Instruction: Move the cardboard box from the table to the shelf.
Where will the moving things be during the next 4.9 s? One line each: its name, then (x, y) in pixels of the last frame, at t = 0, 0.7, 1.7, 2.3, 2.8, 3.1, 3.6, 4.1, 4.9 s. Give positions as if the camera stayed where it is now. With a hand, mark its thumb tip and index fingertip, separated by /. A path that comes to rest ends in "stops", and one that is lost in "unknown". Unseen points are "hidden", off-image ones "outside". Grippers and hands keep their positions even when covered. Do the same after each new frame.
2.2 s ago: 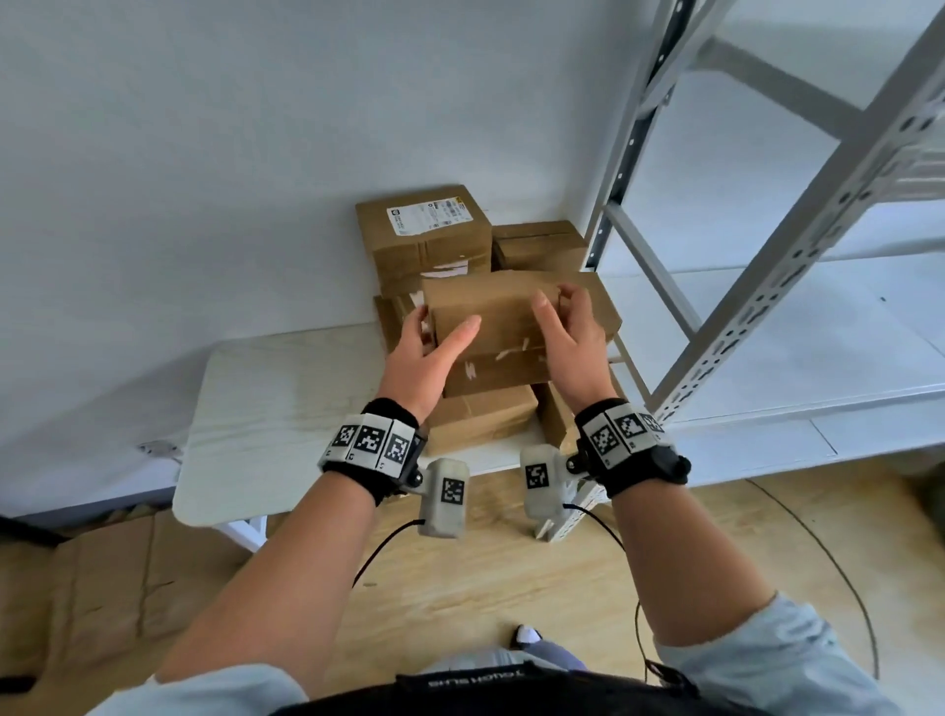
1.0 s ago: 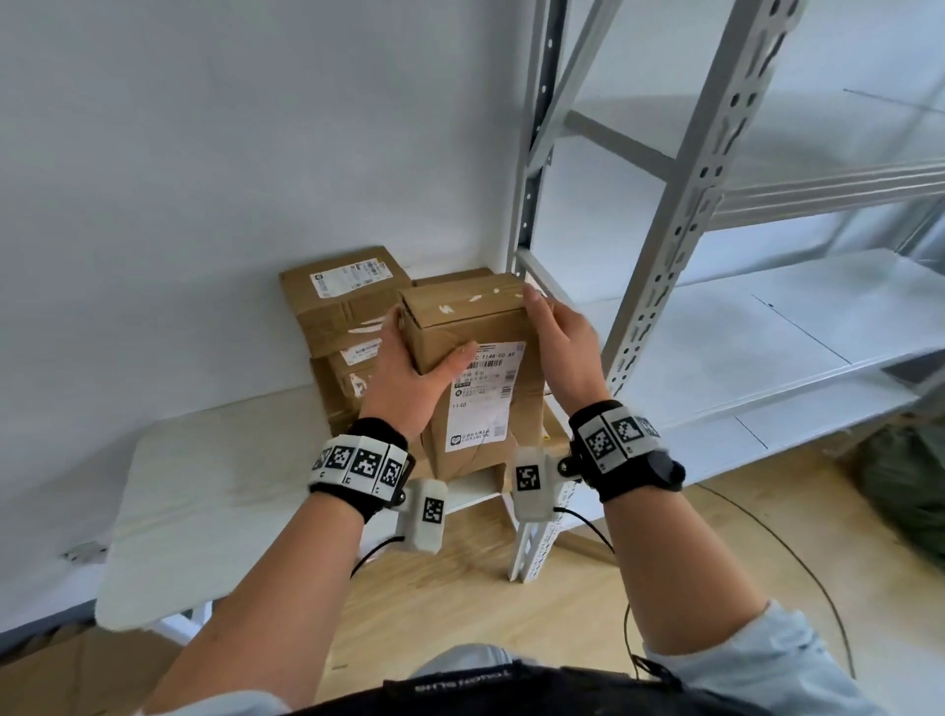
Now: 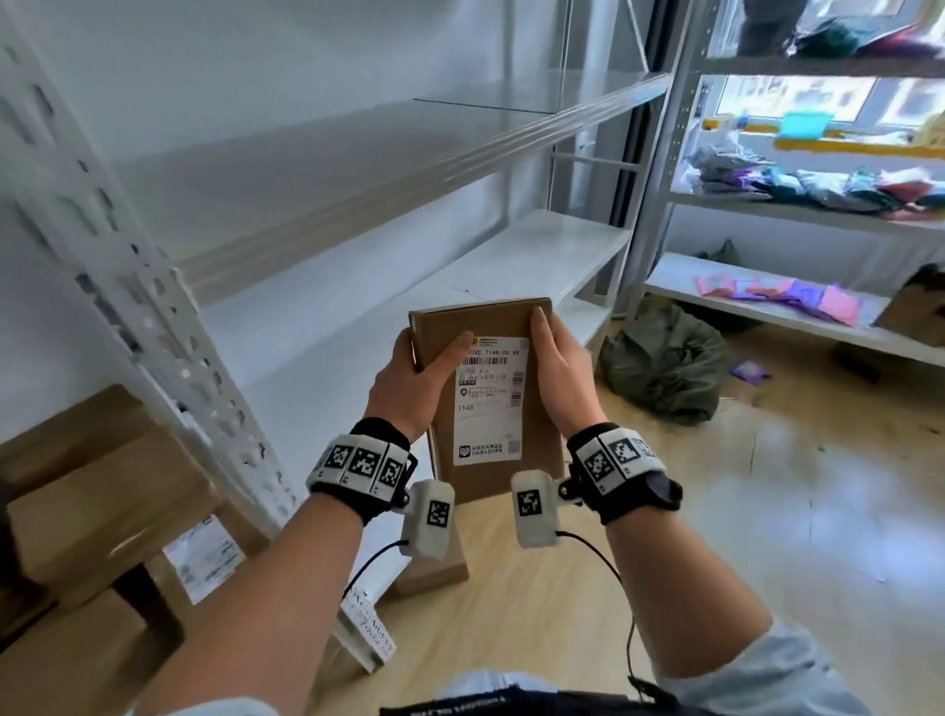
cardboard box with white label: (487, 396) (615, 275) (611, 192) (604, 201) stops
left hand: (474, 333)/(446, 336) (619, 228)/(594, 236) (627, 168)/(581, 158) (621, 196)/(586, 176) (620, 208)/(577, 187) (609, 217)/(586, 214) (595, 248)/(574, 244) (574, 290)/(548, 287) (458, 428)/(408, 428)
right hand: (536, 310)/(518, 310) (651, 224)/(639, 227) (636, 156)/(626, 168) (626, 174)/(622, 181) (630, 178)/(626, 186) (637, 184)/(633, 192) (612, 212)/(615, 209) (582, 256)/(581, 249) (463, 405)/(448, 370)

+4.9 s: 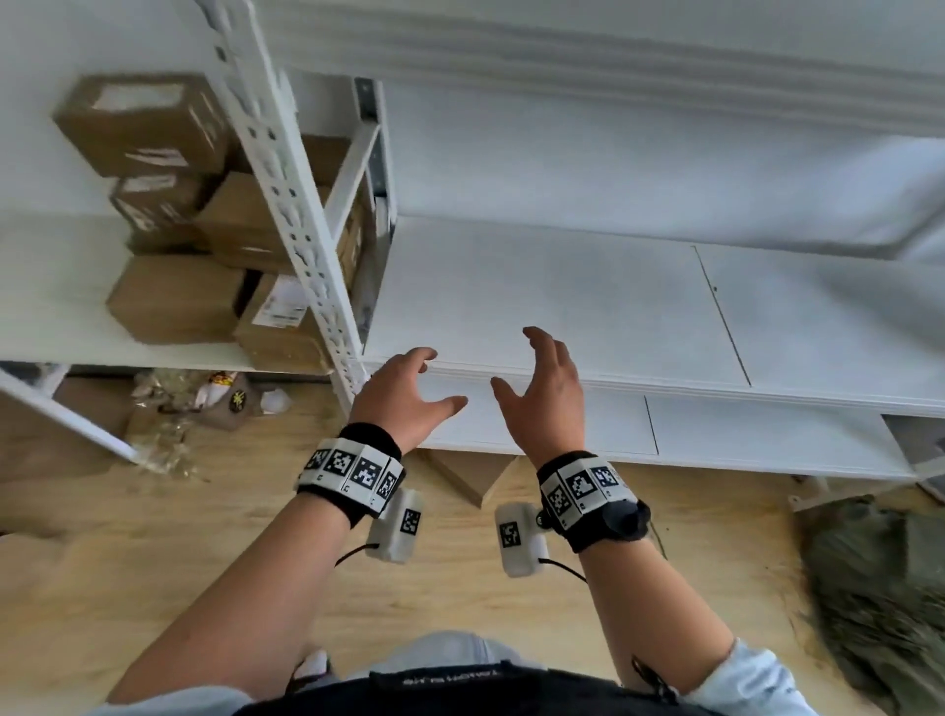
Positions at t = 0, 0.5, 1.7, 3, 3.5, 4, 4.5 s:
cardboard box with white label: (248, 221) (248, 221) (240, 208) (417, 381) (749, 400) (887, 372) outside
left hand: (465, 395)/(434, 350) (197, 340)/(176, 298) (213, 239)/(181, 212) (362, 380)/(358, 295) (785, 394)/(811, 308) (903, 386)/outside outside
right hand: (498, 382)/(524, 337) (230, 349)/(252, 299) (257, 236)/(299, 201) (517, 384)/(515, 379) (860, 422)/(842, 422) outside outside

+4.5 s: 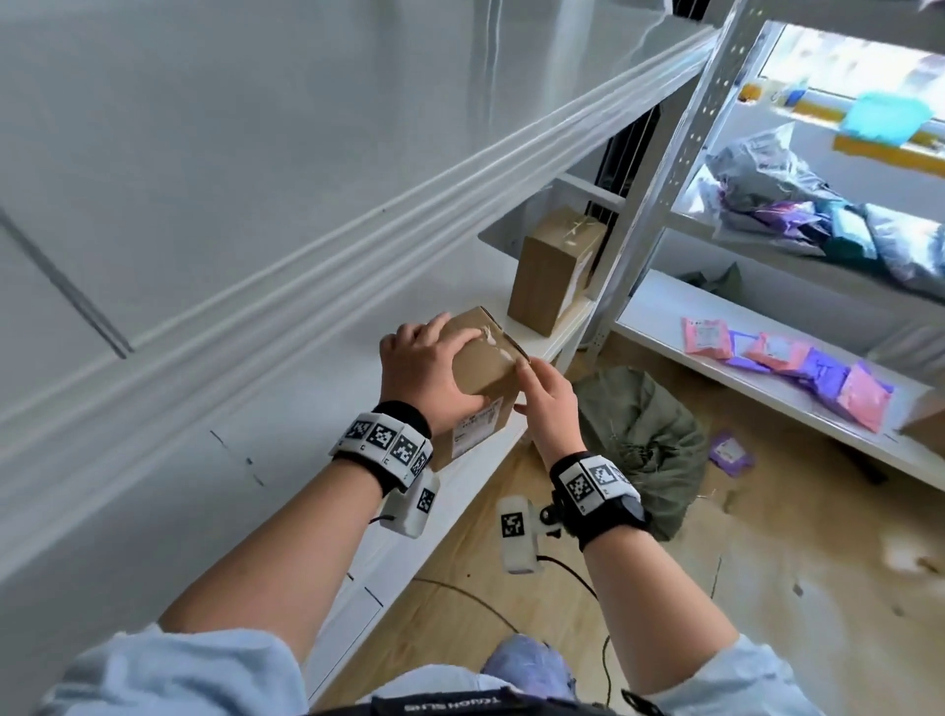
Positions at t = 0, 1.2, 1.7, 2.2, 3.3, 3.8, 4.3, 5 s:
cardboard box with white label: (478, 381) (502, 311) stops
left hand: (486, 399)/(476, 336) (499, 409)/(436, 375) outside outside unknown
right hand: (518, 358)/(503, 369) (529, 350)/(534, 331) outside/(321, 678) outside unknown

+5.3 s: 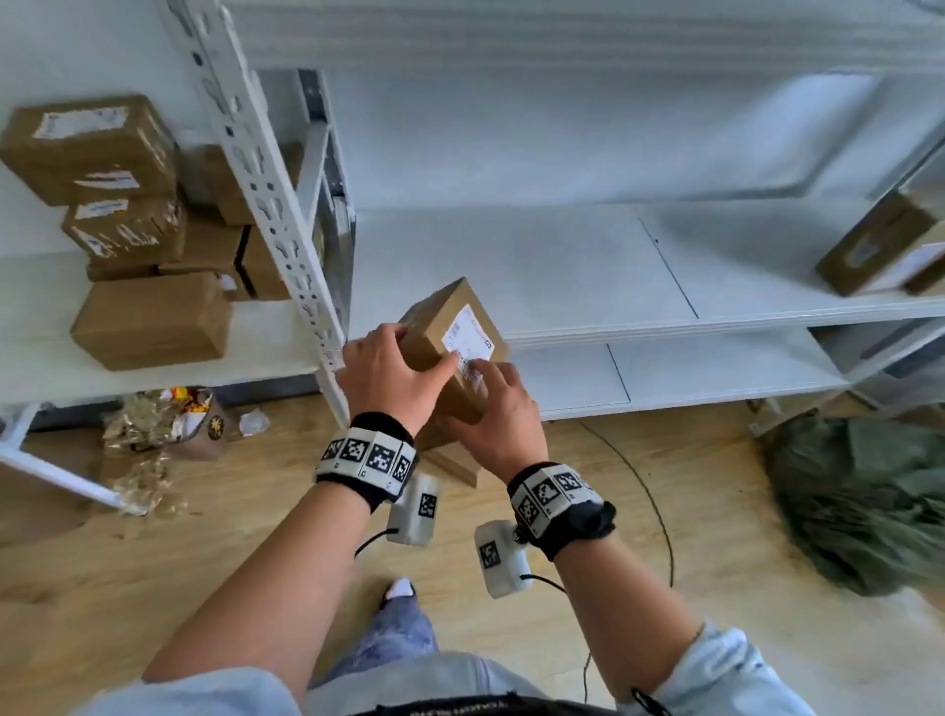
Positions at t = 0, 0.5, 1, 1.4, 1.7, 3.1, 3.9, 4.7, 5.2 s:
small cardboard box with white label: (455, 351) (631, 280) (726, 254) (806, 222) (835, 226) (817, 243) stops
left hand: (457, 351)/(410, 335) (646, 267)/(621, 220) (750, 238)/(753, 178) (820, 220)/(801, 190) (853, 213)/(851, 177) (650, 292)/(623, 256) (399, 340)/(348, 314) (168, 350)/(91, 340) (128, 340)/(66, 307)
right hand: (442, 420)/(471, 366) (593, 332)/(658, 260) (680, 278)/(773, 218) (779, 240)/(888, 197) (822, 222)/(908, 199) (671, 284)/(692, 255) (414, 314)/(412, 301) (198, 339)/(190, 304) (184, 336)/(196, 291)

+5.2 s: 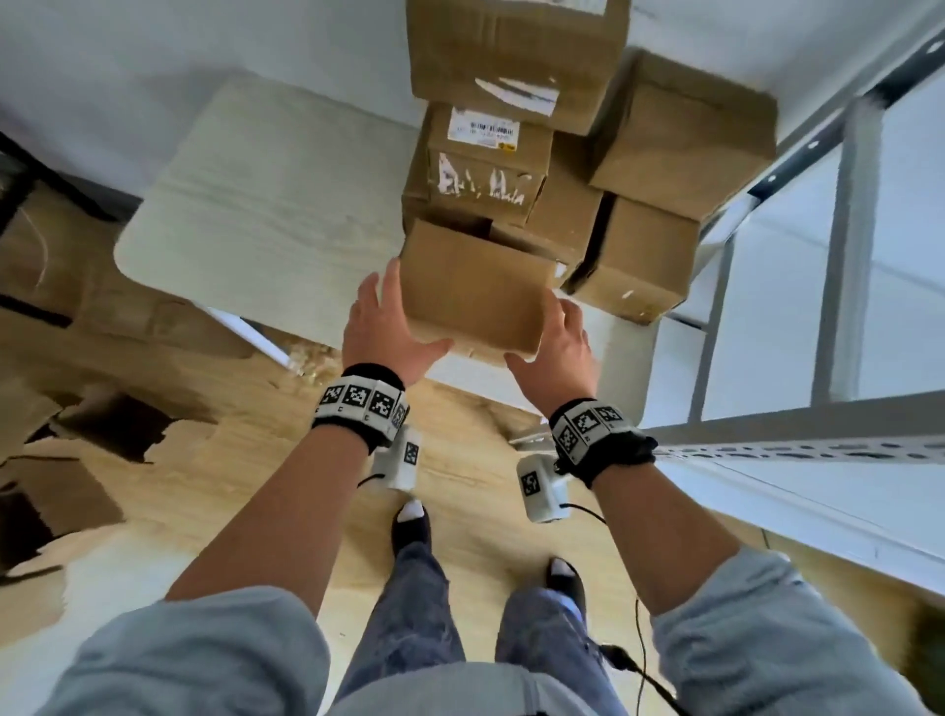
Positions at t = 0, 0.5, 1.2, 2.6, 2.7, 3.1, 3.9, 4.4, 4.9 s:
cardboard box with torn tape: (475, 289) (475, 291) (551, 496) outside outside outside outside outside outside
left hand: (451, 341)/(391, 261) (456, 339)/(399, 256) (554, 547)/(465, 461) outside outside outside outside outside outside
right hand: (509, 356)/(543, 295) (496, 356)/(537, 291) (595, 551)/(649, 496) outside outside outside outside outside outside

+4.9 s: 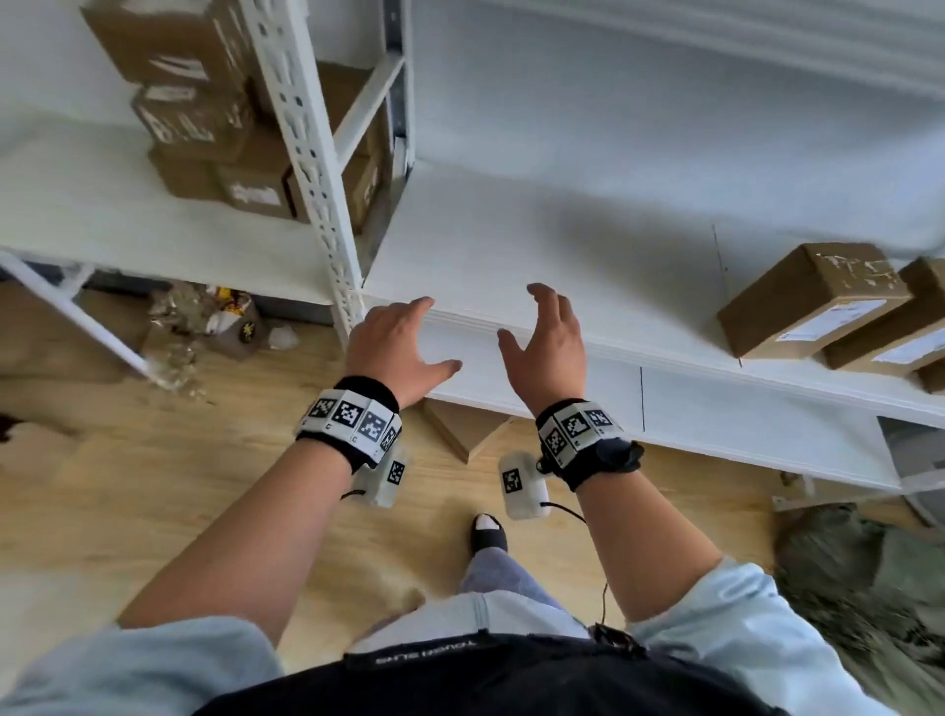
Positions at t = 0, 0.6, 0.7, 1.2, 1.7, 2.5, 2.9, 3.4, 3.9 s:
larger cardboard box with white and yellow label: (170, 40) (170, 40) (170, 40) (170, 40) (167, 18) (182, 29) (146, 45) (181, 163) (309, 232)
left hand: (460, 360)/(426, 297) (231, 278)/(174, 236) (208, 263)/(151, 220) (153, 165)/(95, 119) (123, 47)/outside (118, 9)/outside (63, 26)/outside (113, 207)/(32, 57) (211, 245)/(190, 168)
right hand: (505, 334)/(528, 293) (257, 285)/(243, 233) (236, 267)/(223, 214) (188, 171)/(186, 119) (169, 59)/(182, 5) (170, 49)/(204, 10) (126, 81)/(171, 21) (122, 162)/(189, 123) (280, 228)/(365, 223)

